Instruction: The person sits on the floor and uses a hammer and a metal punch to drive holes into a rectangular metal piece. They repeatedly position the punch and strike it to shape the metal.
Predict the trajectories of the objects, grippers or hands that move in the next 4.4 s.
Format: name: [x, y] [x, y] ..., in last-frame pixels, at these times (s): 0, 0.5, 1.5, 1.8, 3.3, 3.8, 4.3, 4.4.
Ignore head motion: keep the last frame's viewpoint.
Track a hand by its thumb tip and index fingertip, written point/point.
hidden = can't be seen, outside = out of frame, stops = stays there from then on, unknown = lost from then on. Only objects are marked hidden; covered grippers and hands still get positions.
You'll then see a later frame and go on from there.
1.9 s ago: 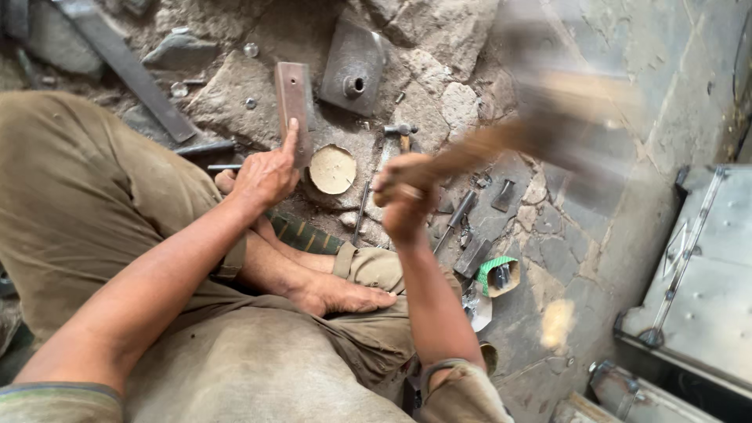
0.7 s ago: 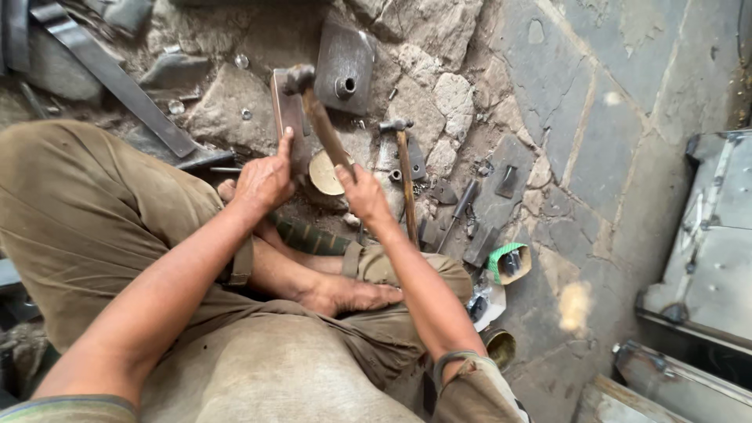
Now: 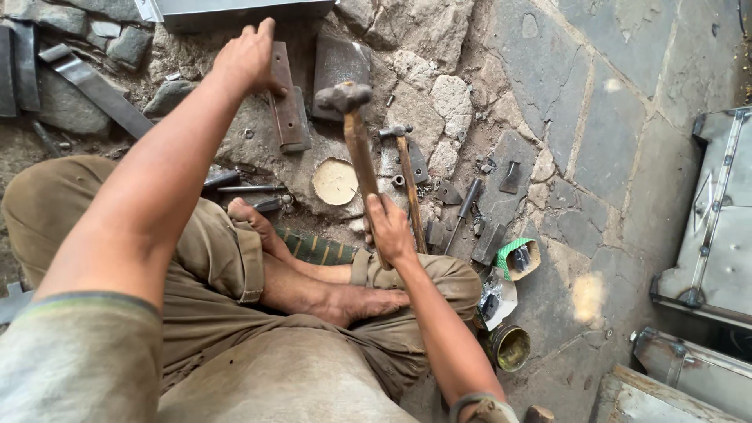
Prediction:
large ball-peen hammer with wooden handle: [360, 153] [334, 155] [323, 163] [320, 156] [399, 236] stops
left hand: [285, 95]/[263, 35] [287, 93]/[262, 56] [283, 94]/[248, 60] [278, 95]/[245, 55] unknown
right hand: [374, 195]/[366, 206] [361, 195]/[359, 202] [348, 205]/[352, 214] [345, 198]/[349, 210] [508, 316]/[516, 311] [501, 259]/[513, 246] [486, 259]/[494, 249] [487, 260]/[491, 252]

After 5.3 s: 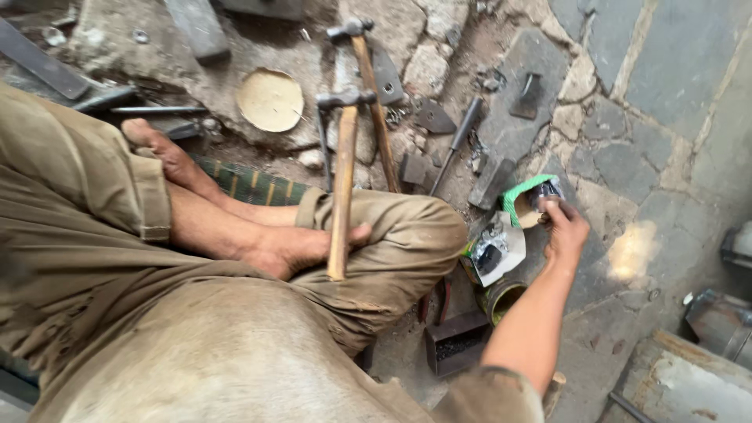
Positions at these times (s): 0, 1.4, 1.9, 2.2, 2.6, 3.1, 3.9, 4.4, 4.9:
metal angle bracket with holes: hidden [78, 7] [99, 22] [101, 24] [114, 28] [193, 39] [192, 38] [192, 35] outside
small rectangular steel block: [197, 24] [197, 24] [205, 17] [185, 6] stops
short rusty metal peg: hidden [215, 0] [214, 10] [214, 10] [200, 10] [212, 26] [208, 28] [200, 21] [192, 39]
left hand: [93, 161]/[101, 156] [94, 26]/outside [102, 37]/[90, 14] [105, 36]/[92, 12] [112, 43]/[102, 19] [186, 61]/[175, 24] [178, 64]/[176, 23] [179, 60]/[176, 16] [150, 9]/outside
right hand: [540, 194]/[546, 187] [200, 12]/outside [179, 40]/[246, 49] [195, 26]/outside [183, 10]/outside [192, 21]/outside [175, 12]/outside [174, 4]/[195, 2] [175, 33]/[187, 19]

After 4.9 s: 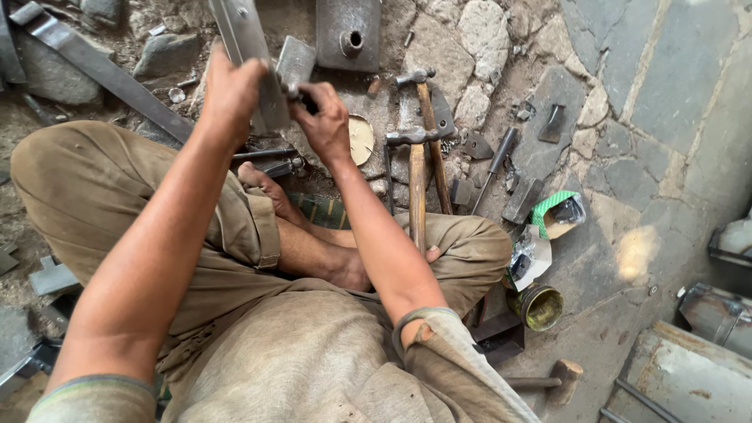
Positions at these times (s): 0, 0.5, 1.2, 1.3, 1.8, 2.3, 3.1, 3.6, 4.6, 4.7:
large ball-peen hammer with wooden handle: [417, 188] [417, 188] [417, 188] [417, 188] [417, 188] [417, 188] [417, 188] [417, 188] [350, 103] [336, 105]
metal angle bracket with holes: [250, 59] [256, 50] [265, 56] [264, 56] [199, 41] [238, 57] [294, 88] [293, 91] [290, 77] [291, 80]
short rusty metal peg: [302, 99] [300, 106] [303, 108] [302, 107] [341, 135] [325, 193] stops
short rusty metal peg: [374, 87] [374, 87] [374, 87] [374, 87] [374, 87] [376, 97] [319, 83] [320, 85] hidden hidden
left hand: [258, 71]/[242, 50] [255, 51]/[240, 40] [258, 58]/[244, 45] [258, 57]/[244, 45] [204, 39]/outside [244, 66]/[230, 36] [288, 107]/[278, 60] [288, 105]/[284, 69] [287, 87]/[280, 54] [288, 87]/[282, 52]
right hand: [280, 91]/[289, 78] [272, 96]/[283, 79] [269, 97]/[284, 88] [268, 99]/[284, 89] [326, 132]/[337, 133] [362, 96]/[369, 83] [297, 69]/[304, 54] [293, 74]/[305, 57] [354, 149]/[372, 104] [348, 147]/[363, 106]

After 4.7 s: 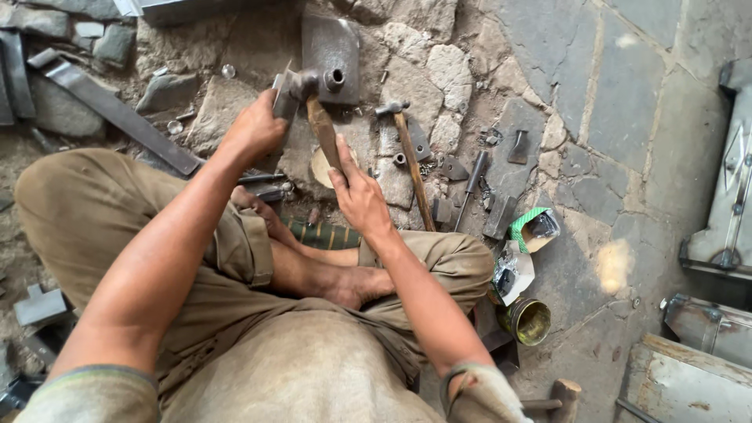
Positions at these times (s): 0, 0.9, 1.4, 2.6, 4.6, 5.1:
large ball-peen hammer with wooden handle: [323, 129] [351, 123] [663, 219] [547, 185] [700, 155] [669, 141]
left hand: [277, 120]/[271, 92] [276, 123]/[275, 93] [280, 119]/[281, 92] [277, 118]/[275, 83] stops
right hand: [334, 169]/[346, 132] [352, 166]/[369, 132] [629, 214]/[616, 154] [441, 155]/[416, 156] [697, 162]/[697, 124] [627, 159]/[578, 143]

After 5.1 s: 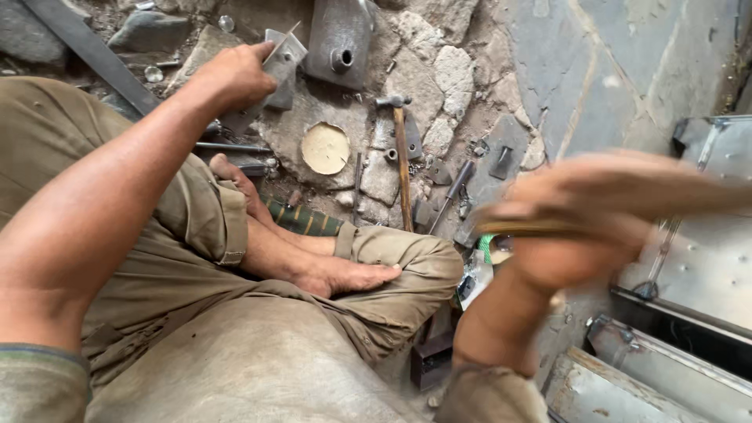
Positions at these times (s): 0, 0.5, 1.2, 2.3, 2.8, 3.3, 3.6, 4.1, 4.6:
large ball-peen hammer with wooden handle: [670, 202] [606, 168] [651, 227] [657, 232] [318, 115] [483, 183] [382, 142] [393, 192] [393, 192]
metal angle bracket with holes: [266, 78] [259, 71] [259, 83] [259, 80] [257, 75] [258, 79] [263, 78] [225, 68] [184, 37]
short rusty metal peg: hidden hidden hidden hidden hidden hidden hidden [267, 33] outside
left hand: [265, 85]/[270, 43] [255, 79]/[261, 39] [252, 89]/[260, 45] [253, 87]/[260, 44] [254, 83]/[260, 41] [250, 86]/[259, 43] [269, 83]/[271, 63] [235, 68]/[246, 79] [187, 34]/[223, 41]
right hand: [624, 209]/[585, 185] [559, 205]/[554, 183] [528, 195]/[513, 161] [574, 263]/[557, 199] [332, 166]/[340, 179] [372, 137]/[362, 142] [393, 192]/[383, 204] [393, 209]/[411, 208] [328, 66]/[341, 35]

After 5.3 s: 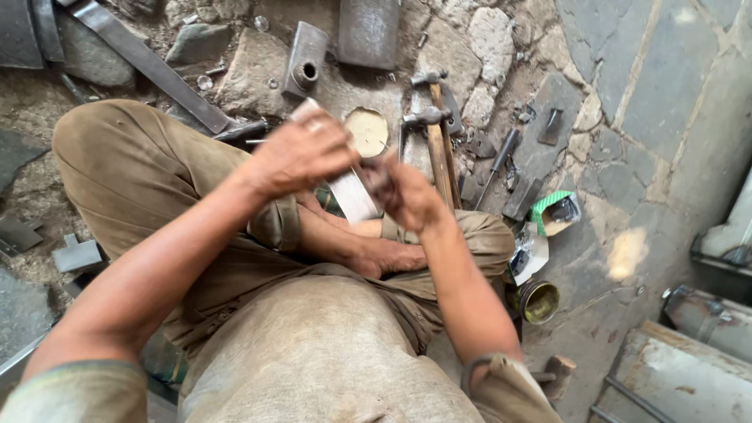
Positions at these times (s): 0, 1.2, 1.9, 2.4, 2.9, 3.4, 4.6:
large ball-peen hammer with wooden handle: [438, 162] [438, 162] [438, 162] [441, 167] [409, 115] [386, 90] [466, 205]
metal angle bracket with holes: [336, 167] [311, 104] [309, 109] [312, 111] [312, 111] [312, 111] [341, 142]
slim steel punch: [259, 141] [245, 57] [313, 50] [315, 47] [316, 42] hidden [330, 131]
short rusty metal peg: hidden hidden hidden [333, 144] [333, 144] [333, 144] [352, 190]
left hand: [340, 152]/[352, 148] [222, 43]/[224, 38] [327, 52]/[313, 38] [327, 55]/[316, 46] [327, 55]/[318, 44] [319, 61]/[313, 49] [348, 127]/[356, 114]
right hand: [382, 151]/[352, 157] [318, 130]/[326, 111] [307, 125]/[320, 115] [424, 180]/[444, 150] [399, 130]/[411, 78] [391, 143]/[408, 97] [350, 153]/[327, 152]

